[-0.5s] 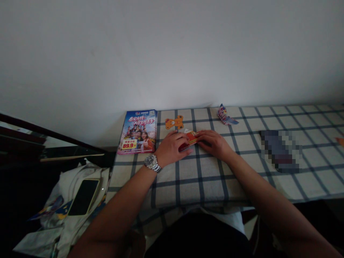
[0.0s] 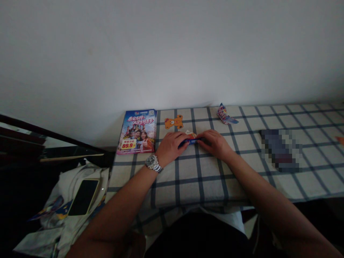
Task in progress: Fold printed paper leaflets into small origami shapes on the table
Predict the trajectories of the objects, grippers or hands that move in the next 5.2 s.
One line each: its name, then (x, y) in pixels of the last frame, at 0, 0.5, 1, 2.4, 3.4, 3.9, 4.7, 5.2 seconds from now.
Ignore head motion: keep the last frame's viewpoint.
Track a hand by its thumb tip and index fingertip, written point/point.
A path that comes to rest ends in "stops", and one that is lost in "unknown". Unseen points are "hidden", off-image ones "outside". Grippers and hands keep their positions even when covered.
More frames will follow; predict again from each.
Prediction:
left hand: (189, 143)/(191, 139) (188, 141)/(190, 139) (189, 144)/(189, 142) (192, 150)/(194, 146) (190, 147)/(193, 143) (189, 146)/(191, 142) (189, 147)/(194, 140) (190, 148)/(194, 141)

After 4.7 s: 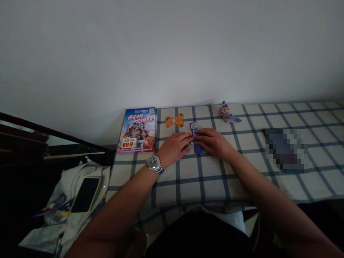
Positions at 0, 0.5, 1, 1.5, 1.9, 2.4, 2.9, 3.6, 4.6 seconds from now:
right hand: (199, 144)/(193, 139) (200, 142)/(193, 138) (200, 141)/(194, 138) (198, 140)/(192, 132) stops

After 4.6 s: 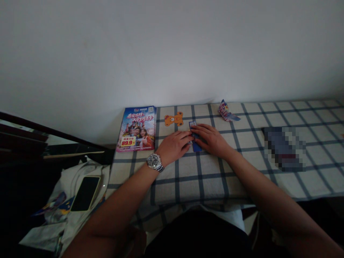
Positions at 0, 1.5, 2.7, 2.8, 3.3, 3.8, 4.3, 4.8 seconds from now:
left hand: (190, 145)/(195, 139) (193, 141)/(194, 136) stops
right hand: (196, 141)/(190, 131) (197, 140)/(191, 132) (200, 137)/(197, 134) (200, 138)/(199, 136) stops

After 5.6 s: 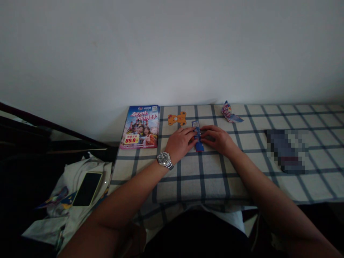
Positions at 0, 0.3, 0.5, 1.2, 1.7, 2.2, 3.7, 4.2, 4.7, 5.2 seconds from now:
right hand: (202, 140)/(202, 139) (202, 142)/(201, 139) (202, 147)/(201, 139) (203, 147)/(201, 140) (203, 149)/(201, 139) (205, 142)/(201, 139) (199, 121)/(199, 123) (200, 121)/(200, 121) (200, 125)/(199, 125) (200, 127)/(199, 127)

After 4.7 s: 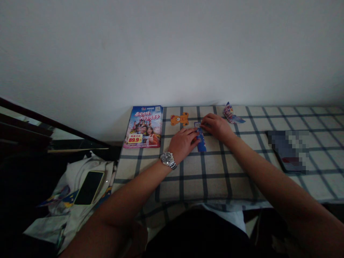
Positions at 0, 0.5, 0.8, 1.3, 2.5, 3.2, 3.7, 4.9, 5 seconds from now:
folded red and blue printed leaflet: (200, 137) (200, 137) (200, 136) (200, 137) (200, 137) (200, 137) (199, 137) (193, 136) (192, 137)
right hand: (202, 125)/(201, 125) (202, 128)/(201, 127) (202, 122)/(201, 123) (202, 121)/(202, 122) (205, 140)/(203, 135) (206, 149)/(203, 138) (206, 144)/(202, 137) (203, 140)/(198, 135) (203, 140)/(198, 136)

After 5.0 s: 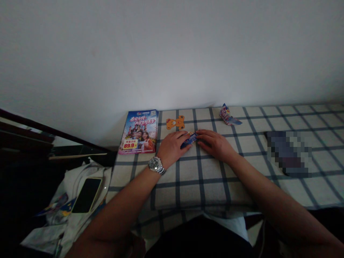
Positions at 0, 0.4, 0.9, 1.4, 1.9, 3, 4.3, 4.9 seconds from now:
folded red and blue printed leaflet: (189, 140) (190, 139) (192, 139) (192, 134) (194, 134) (191, 139) (191, 140) (191, 142)
left hand: (191, 145)/(191, 136) (190, 144)/(191, 140) (191, 144)/(192, 141) (187, 139)/(189, 138) (188, 139)/(191, 138) (185, 140)/(187, 138) (189, 143)/(190, 138) (185, 140)/(188, 138)

